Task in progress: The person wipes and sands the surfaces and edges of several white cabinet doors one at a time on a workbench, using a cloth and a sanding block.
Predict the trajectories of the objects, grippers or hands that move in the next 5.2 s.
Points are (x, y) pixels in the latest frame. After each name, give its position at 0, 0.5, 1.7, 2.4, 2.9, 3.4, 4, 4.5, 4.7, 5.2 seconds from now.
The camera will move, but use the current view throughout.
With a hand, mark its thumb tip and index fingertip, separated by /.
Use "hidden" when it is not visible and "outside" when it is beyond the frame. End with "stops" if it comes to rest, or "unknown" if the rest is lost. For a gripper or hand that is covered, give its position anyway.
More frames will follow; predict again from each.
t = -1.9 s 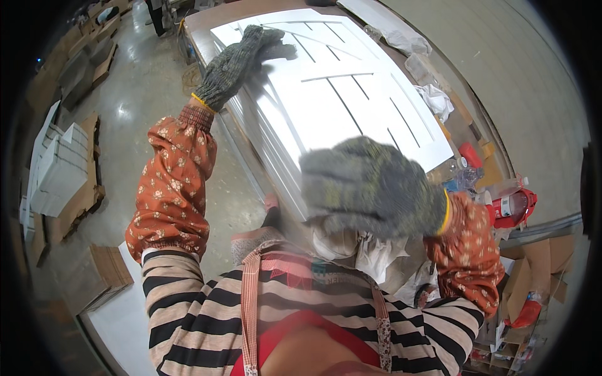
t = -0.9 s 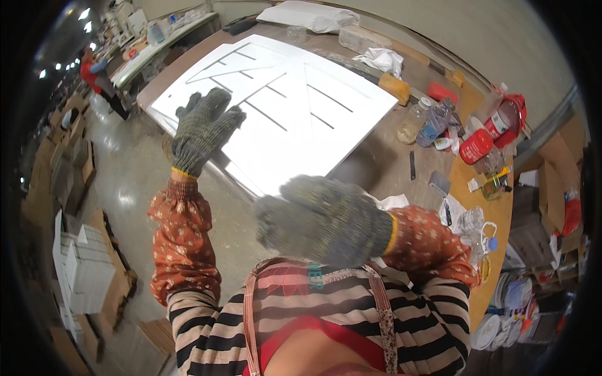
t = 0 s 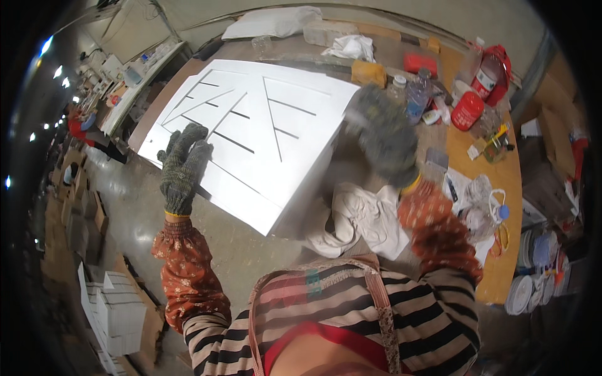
white cabinet door with diagonal braces: (245, 113) (227, 113) (187, 124) (203, 111) (206, 107) (217, 120) (211, 125) (216, 130) (214, 136) (215, 138)
gray sanding block: (357, 113) (378, 79) (345, 104) (334, 158) (268, 211) (340, 59) (286, 85) (228, 155) (209, 161) (199, 163)
left hand: (207, 145)/(205, 132) (155, 193)/(145, 188) (237, 243)/(213, 208) (237, 206)/(215, 168) (203, 197)/(204, 186) (174, 209)/(177, 199) (215, 240)/(192, 200) (201, 248)/(186, 207) (195, 244)/(184, 205) (199, 247)/(188, 209)
right hand: (360, 132)/(352, 112) (381, 85)/(374, 70) (346, 108)/(346, 82) (333, 162)/(329, 128) (287, 237)/(262, 210) (345, 65)/(337, 46) (299, 92)/(280, 79) (251, 159)/(223, 157) (221, 160)/(210, 160) (204, 164)/(187, 156)

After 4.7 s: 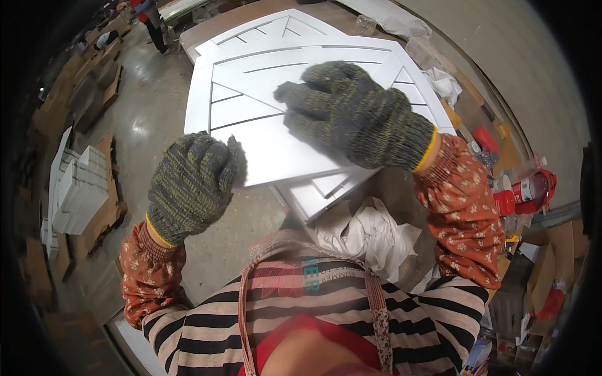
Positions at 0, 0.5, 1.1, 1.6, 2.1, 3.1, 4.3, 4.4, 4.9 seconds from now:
white cabinet door with diagonal braces: (310, 94) (308, 95) (292, 93) (297, 92) (283, 84) (288, 90) (312, 91) (307, 91) (314, 97)
gray sanding block: (296, 118) (277, 109) (289, 111) (238, 85) (283, 127) (335, 106) (308, 83) (304, 79) (434, 75)
left hand: (217, 187)/(236, 145) (218, 191)/(235, 150) (216, 162)/(220, 133) (220, 170)/(227, 134) (234, 160)/(228, 133) (229, 157)/(222, 131) (210, 170)/(212, 129) (209, 171)/(211, 129) (181, 173)/(180, 145)
right hand: (311, 126)/(297, 117) (282, 114)/(269, 94) (295, 125)/(260, 97) (256, 79)/(224, 80) (307, 121)/(276, 127) (339, 103)/(318, 94) (302, 86)/(299, 73) (299, 79)/(295, 67) (435, 80)/(434, 64)

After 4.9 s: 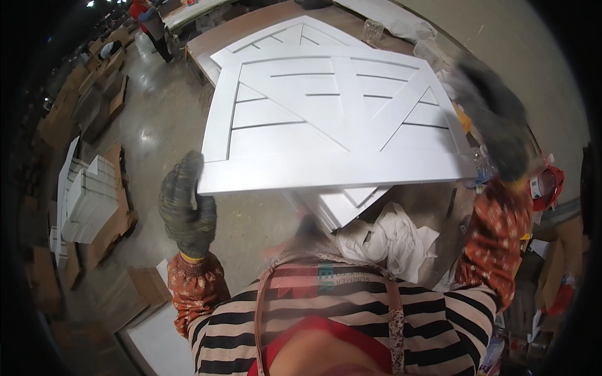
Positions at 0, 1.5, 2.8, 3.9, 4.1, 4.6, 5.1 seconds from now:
white cabinet door with diagonal braces: (343, 105) (322, 87) (304, 72) (347, 83) (342, 78) stops
large white wiping cloth: (390, 240) (390, 240) (390, 240) (390, 240) (381, 242) (359, 155) (386, 110)
gray sanding block: (466, 85) (251, 149) (389, 179) (460, 234) (452, 239) stops
left hand: (203, 188)/(201, 158) (227, 133)/(233, 114) (245, 160)/(238, 123) (271, 167)/(273, 147) (268, 167)/(265, 133) (270, 162)/(282, 147) (280, 174)/(285, 157)
right hand: (467, 91)/(464, 73) (244, 179)/(226, 151) (371, 192)/(390, 158) (424, 237)/(456, 223) (391, 231)/(412, 223) (353, 195)/(375, 166) (368, 130)/(379, 104)

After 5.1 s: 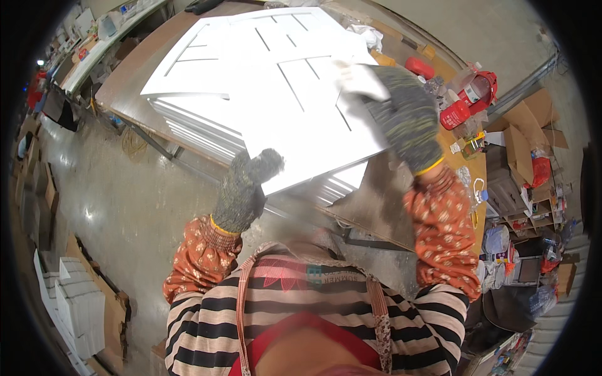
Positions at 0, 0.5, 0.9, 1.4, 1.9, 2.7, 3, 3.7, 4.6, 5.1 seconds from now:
white cabinet door with diagonal braces: (296, 66) (284, 74) (270, 76) (253, 91) (241, 50) (264, 56) (278, 59) (232, 44) (295, 54) (288, 53)
large white wiping cloth: (362, 85) (418, 108) (343, 93) (367, 163) (371, 177) stops
gray sanding block: (425, 161) (425, 161) (425, 161) (425, 161) (425, 161) (425, 161) (425, 161) (419, 154) (391, 76) (341, 20)
left hand: (274, 176)/(272, 158) (203, 168)/(214, 154) (231, 202)/(231, 172) (173, 192)/(173, 180) (110, 154)/(111, 126) (119, 217)/(123, 193) (128, 211)/(132, 188) (104, 193)/(106, 177) (156, 198)/(155, 182) (187, 189)/(181, 174)
right hand: (350, 105)/(345, 80) (417, 80)/(425, 70) (328, 104)/(341, 86) (382, 125)/(382, 101) (416, 165)/(426, 155) (413, 137)/(420, 124) (370, 162)/(378, 143) (407, 159)/(419, 151) (410, 104)/(396, 79) (343, 39)/(332, 1)

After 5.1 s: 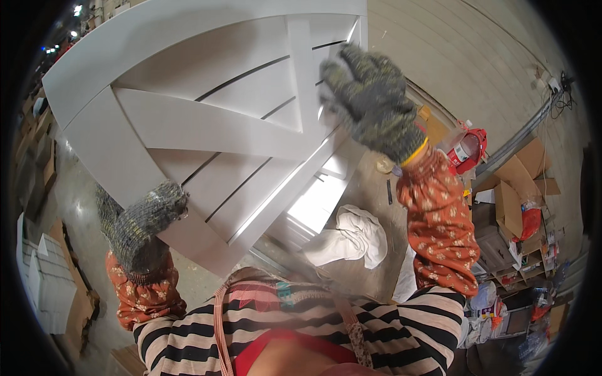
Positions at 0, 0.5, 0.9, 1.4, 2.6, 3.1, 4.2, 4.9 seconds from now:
white cabinet door with diagonal braces: (277, 108) (272, 109) (263, 105) (267, 100) (267, 95) (266, 102) (253, 93) (238, 95)
gray sanding block: (332, 80) (321, 81) (314, 71) (340, 61) (283, 60) (276, 74) (295, 62) (319, 132)
left hand: (168, 217)/(165, 202) (161, 210)/(155, 190) (159, 218)/(155, 203) (164, 205)/(156, 188) (170, 196)/(168, 185) (170, 198)/(166, 190) (140, 196)/(134, 182) (150, 226)/(145, 214)
right hand: (334, 98)/(329, 59) (325, 107)/(319, 74) (325, 78)/(312, 50) (339, 78)/(334, 46) (292, 78)/(278, 60) (294, 101)/(268, 80) (307, 88)/(299, 52) (315, 158)/(303, 122)

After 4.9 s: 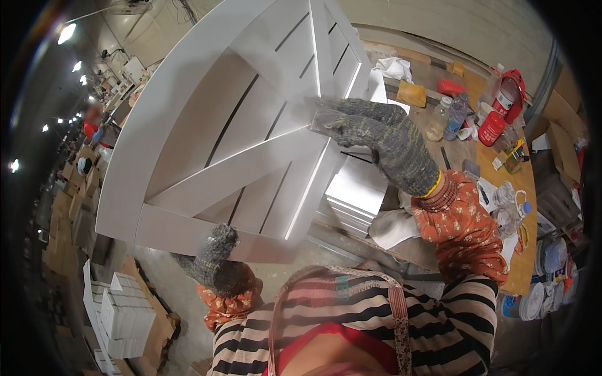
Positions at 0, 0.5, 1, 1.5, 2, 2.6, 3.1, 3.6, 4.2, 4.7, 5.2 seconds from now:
white cabinet door with diagonal braces: (268, 108) (273, 102) (249, 106) (249, 117) (266, 114) (260, 108) (269, 101) (267, 103) (272, 107) (263, 99) (244, 108)
gray sanding block: (331, 121) (295, 143) (290, 98) (263, 173) (408, 114) (345, 130) (367, 108) (416, 103) (460, 179) (466, 191) (466, 191)
left hand: (218, 236)/(212, 227) (219, 242)/(216, 229) (185, 229)/(190, 214) (193, 221)/(196, 209) (186, 223)/(188, 208) (185, 244)/(183, 229) (186, 245)/(186, 230) (184, 241)/(185, 228) (164, 230)/(167, 219) (153, 239)/(157, 228) (149, 239)/(148, 223)
right hand: (343, 145)/(323, 116) (281, 165)/(289, 136) (268, 130)/(267, 107) (255, 182)/(268, 159) (394, 117)/(406, 94) (341, 140)/(342, 117) (363, 120)/(358, 101) (408, 105)/(415, 85) (456, 176)/(466, 160) (383, 189)/(375, 155) (447, 220)/(464, 198)

